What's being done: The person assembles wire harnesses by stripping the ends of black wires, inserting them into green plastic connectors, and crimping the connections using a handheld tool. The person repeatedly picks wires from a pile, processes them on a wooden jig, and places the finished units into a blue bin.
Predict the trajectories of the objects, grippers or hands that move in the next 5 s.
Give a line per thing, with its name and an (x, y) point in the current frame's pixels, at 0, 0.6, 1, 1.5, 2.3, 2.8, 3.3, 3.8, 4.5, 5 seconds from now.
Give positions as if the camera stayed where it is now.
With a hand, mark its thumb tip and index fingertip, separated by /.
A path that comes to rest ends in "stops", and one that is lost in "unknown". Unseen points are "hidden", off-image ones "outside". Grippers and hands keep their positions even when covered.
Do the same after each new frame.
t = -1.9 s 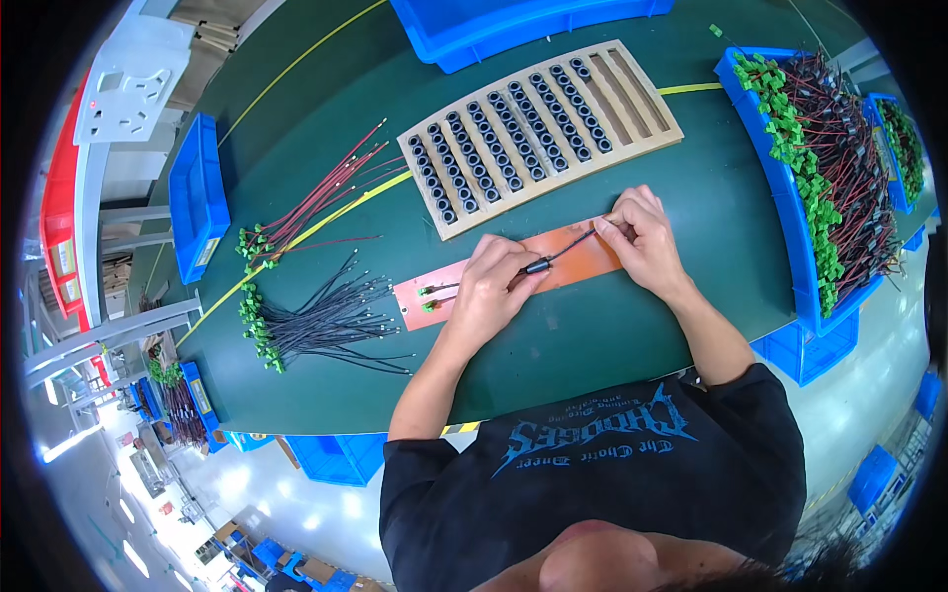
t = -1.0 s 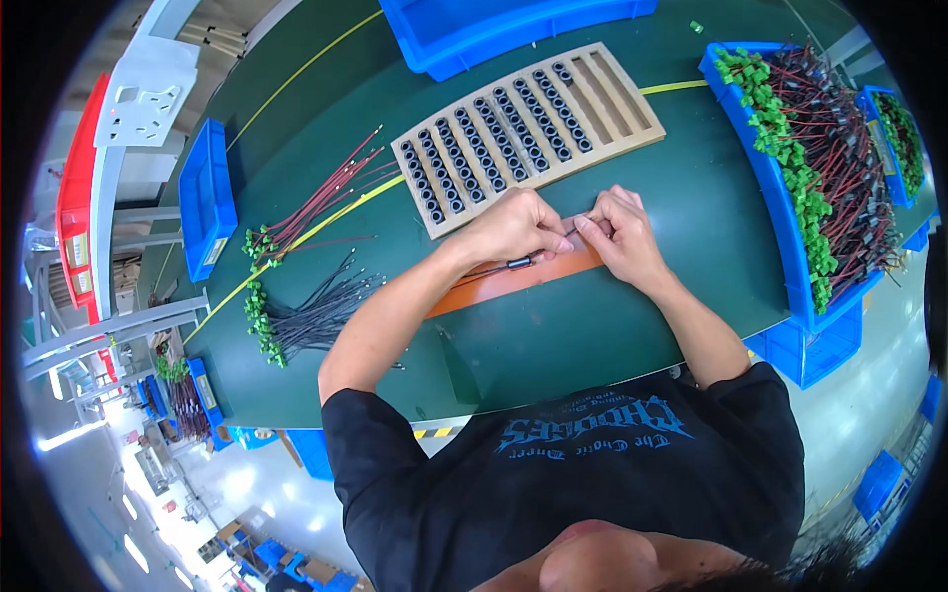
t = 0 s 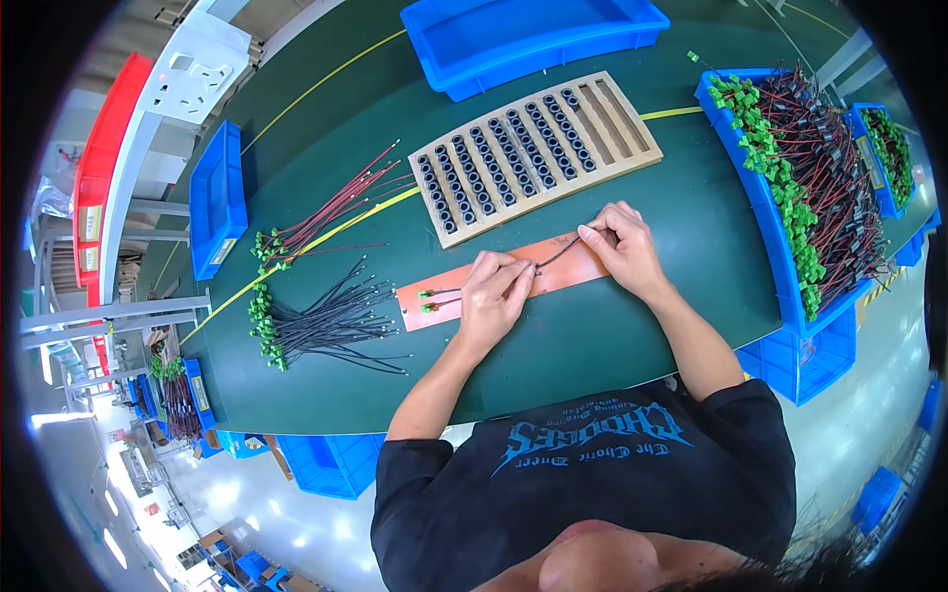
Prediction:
red and black wire harness with ferrite core: (532, 269) (527, 271) (536, 269) (506, 260) (490, 267) (515, 285) (508, 292) (521, 292) stops
left hand: (530, 273)/(527, 261) (537, 281)/(530, 259) (561, 263)/(551, 270) (527, 269)/(528, 251) (450, 244)/(511, 255) (498, 292)/(537, 272) (501, 305)/(528, 285) (510, 300)/(541, 285) (511, 295)/(539, 284) (524, 300)/(542, 287)
right hand: (583, 231)/(596, 236) (585, 228)/(596, 234) (585, 234)/(597, 239) (576, 202)/(576, 212) (503, 159)/(516, 176) (486, 168)/(498, 182) (510, 148)/(482, 179) (489, 195)/(457, 213) (491, 179)/(475, 225) (492, 186)/(490, 235)

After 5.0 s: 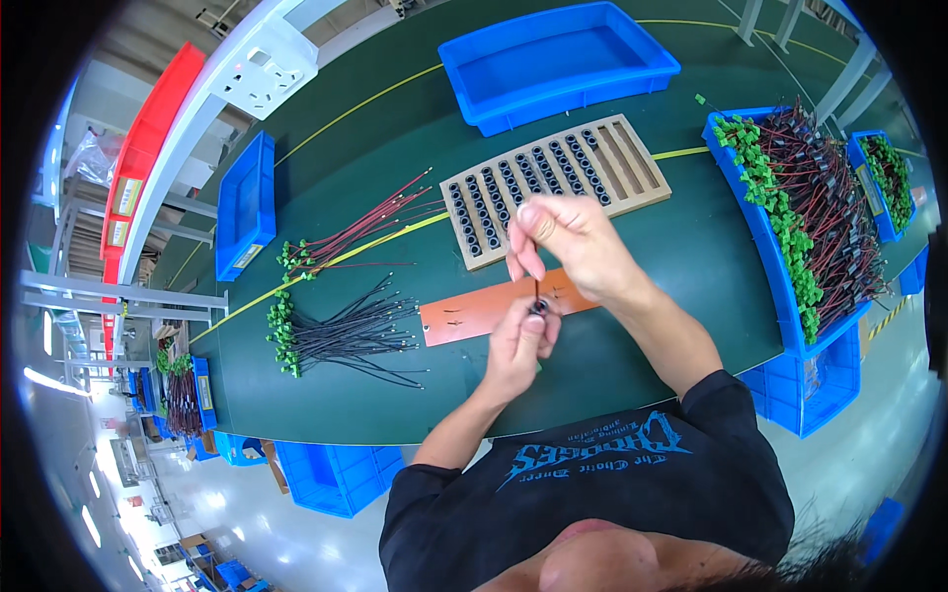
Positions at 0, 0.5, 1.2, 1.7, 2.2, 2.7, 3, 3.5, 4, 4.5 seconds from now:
red and black wire harness with ferrite core: (538, 305) (558, 285) (852, 206) hidden hidden hidden hidden hidden hidden hidden
red wire with green connector: (360, 265) (360, 265) (360, 265) (360, 265) (360, 265) (340, 259) (310, 294) (339, 304) (310, 305) (205, 311)
black wire with green connector: hidden hidden hidden hidden hidden hidden hidden hidden (317, 300) (228, 323)
left hand: (542, 317)/(558, 308) (553, 313)/(569, 314) (569, 335)/(570, 328) (576, 337)/(576, 329) (520, 338)/(524, 326) (378, 260)/(384, 246) (337, 325)/(338, 315) (376, 341)/(375, 330) (323, 326)/(324, 322) (204, 303)/(205, 294)
right hand: (522, 206)/(517, 250) (560, 279)/(550, 261) (849, 179)/(857, 179) (644, 159)/(648, 150) (602, 139)/(607, 132) stops

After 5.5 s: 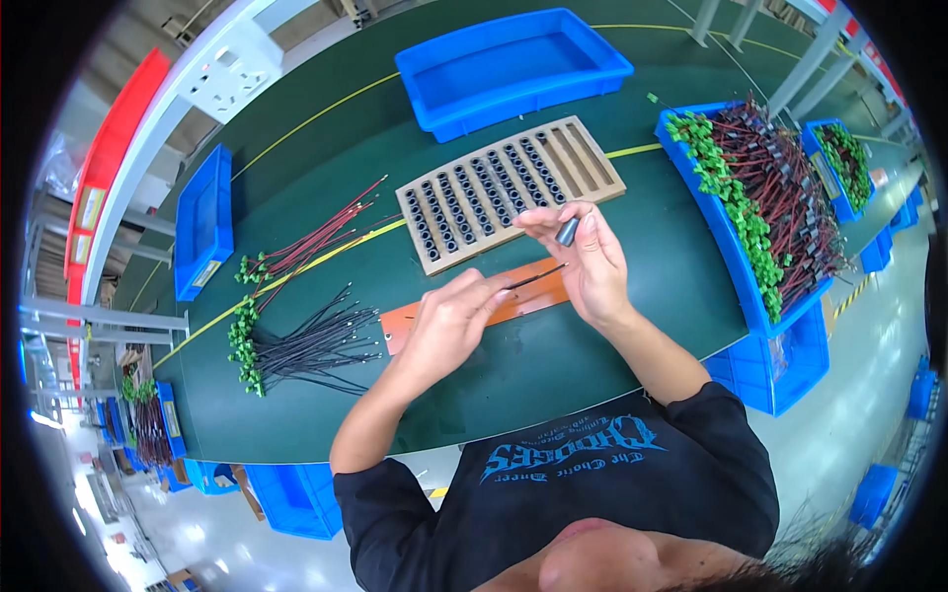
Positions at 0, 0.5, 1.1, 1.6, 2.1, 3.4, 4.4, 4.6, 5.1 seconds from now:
red wire with green connector: (496, 293) (515, 295) (515, 275) (515, 278) (539, 265) (514, 298) stops
black wire with green connector: (504, 289) (523, 291) (522, 271) (516, 278) (534, 268) (501, 293) (496, 293) (499, 295) (506, 291)
black cylindrical ferrite core: (567, 231) (570, 237) (560, 236) (531, 267) (534, 264) (463, 309) stops
left hand: (499, 297)/(503, 282) (534, 295)/(534, 284) (519, 280)/(522, 277) (519, 270)/(507, 235) (496, 309)/(502, 321) (404, 328)/(396, 305) (420, 356)/(416, 335) (410, 349)/(411, 330) (408, 338)/(407, 327)
right hand: (591, 215)/(559, 218) (593, 225)/(566, 230) (578, 225)/(555, 224) (548, 255)/(519, 241) (548, 254)/(521, 243) (478, 303)/(459, 300) stops

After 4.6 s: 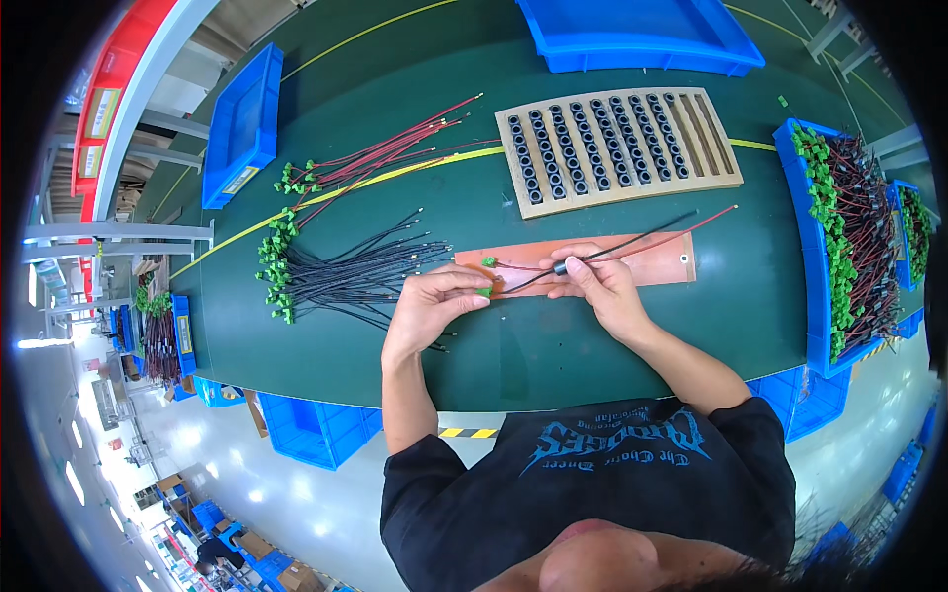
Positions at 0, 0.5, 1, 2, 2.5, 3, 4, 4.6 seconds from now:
red wire with green connector: (610, 259) (608, 259) (613, 259) (517, 224) (543, 241) (581, 245) (595, 227) (592, 236)
black wire with green connector: (598, 259) (608, 256) (613, 259) (521, 227) (543, 241) (581, 246) (594, 225) (592, 236)
black cylindrical ferrite core: (561, 268) (563, 267) (563, 269) (555, 270) (562, 273) (599, 256) (606, 234) (606, 235)
left hand: (485, 299)/(489, 277) (482, 284)/(484, 273) (491, 285)/(491, 258) (450, 193)/(463, 164) (553, 215)/(556, 204) (556, 214)/(557, 206) (580, 239)/(574, 233) (581, 243)/(575, 243)
right hand: (573, 262)/(553, 256) (574, 262)/(558, 250) (569, 267)/(551, 262) (552, 260)/(552, 269) (555, 272)/(555, 265) (590, 264)/(589, 244) (612, 231)/(615, 227) (614, 230)/(620, 227)

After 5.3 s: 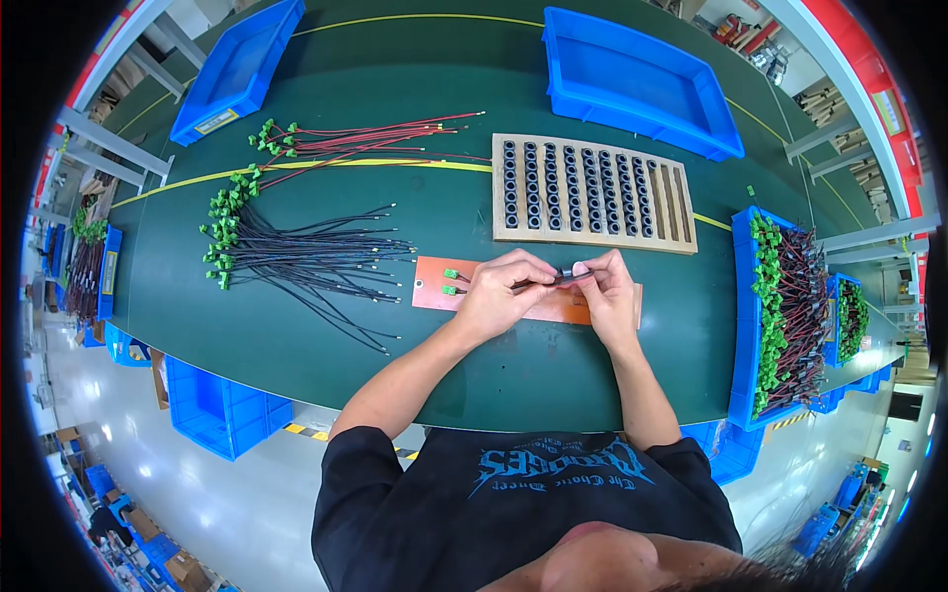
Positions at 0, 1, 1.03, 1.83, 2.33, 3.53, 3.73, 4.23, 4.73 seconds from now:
black wire with green connector: (545, 283) (556, 271) (556, 272) (556, 281) (556, 291) (553, 299) (551, 301) (549, 291) (545, 288)
right hand: (576, 268)/(587, 269) (581, 277)/(577, 268) (580, 277)/(578, 270) (598, 269)/(598, 260) (581, 280)/(575, 281) (580, 279)/(567, 279) stops

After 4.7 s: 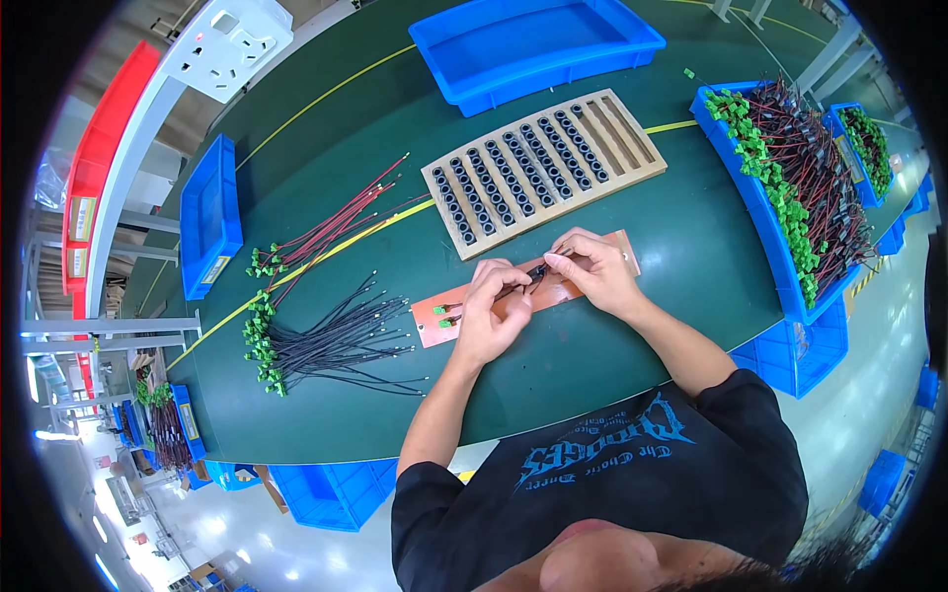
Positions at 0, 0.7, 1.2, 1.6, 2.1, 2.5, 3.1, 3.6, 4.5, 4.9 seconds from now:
red wire with green connector: (529, 278) (533, 290) (536, 287) (535, 287) (540, 283) (544, 283) (537, 286) (551, 275) (546, 248) (546, 243)
black wire with green connector: (529, 281) (533, 291) (536, 289) (535, 288) (540, 285) (544, 285) (537, 288) (551, 276) (546, 251) (546, 243)
left hand: (530, 291)/(525, 275) (547, 297)/(541, 281) (547, 295)/(538, 278) (544, 300)/(537, 273) (542, 291)/(541, 275) (551, 289)/(548, 275) (588, 267)/(583, 270) (551, 279)/(550, 266) (512, 238)/(547, 253) (551, 268)/(548, 237)
right hand: (551, 262)/(553, 261) (578, 269)/(586, 271) (595, 254)/(605, 256) (595, 252)/(604, 254) (594, 253)/(605, 255) (599, 250)/(606, 254) (597, 256)/(607, 256) (599, 245)/(604, 248) (543, 145)/(536, 180) (543, 147)/(513, 151)

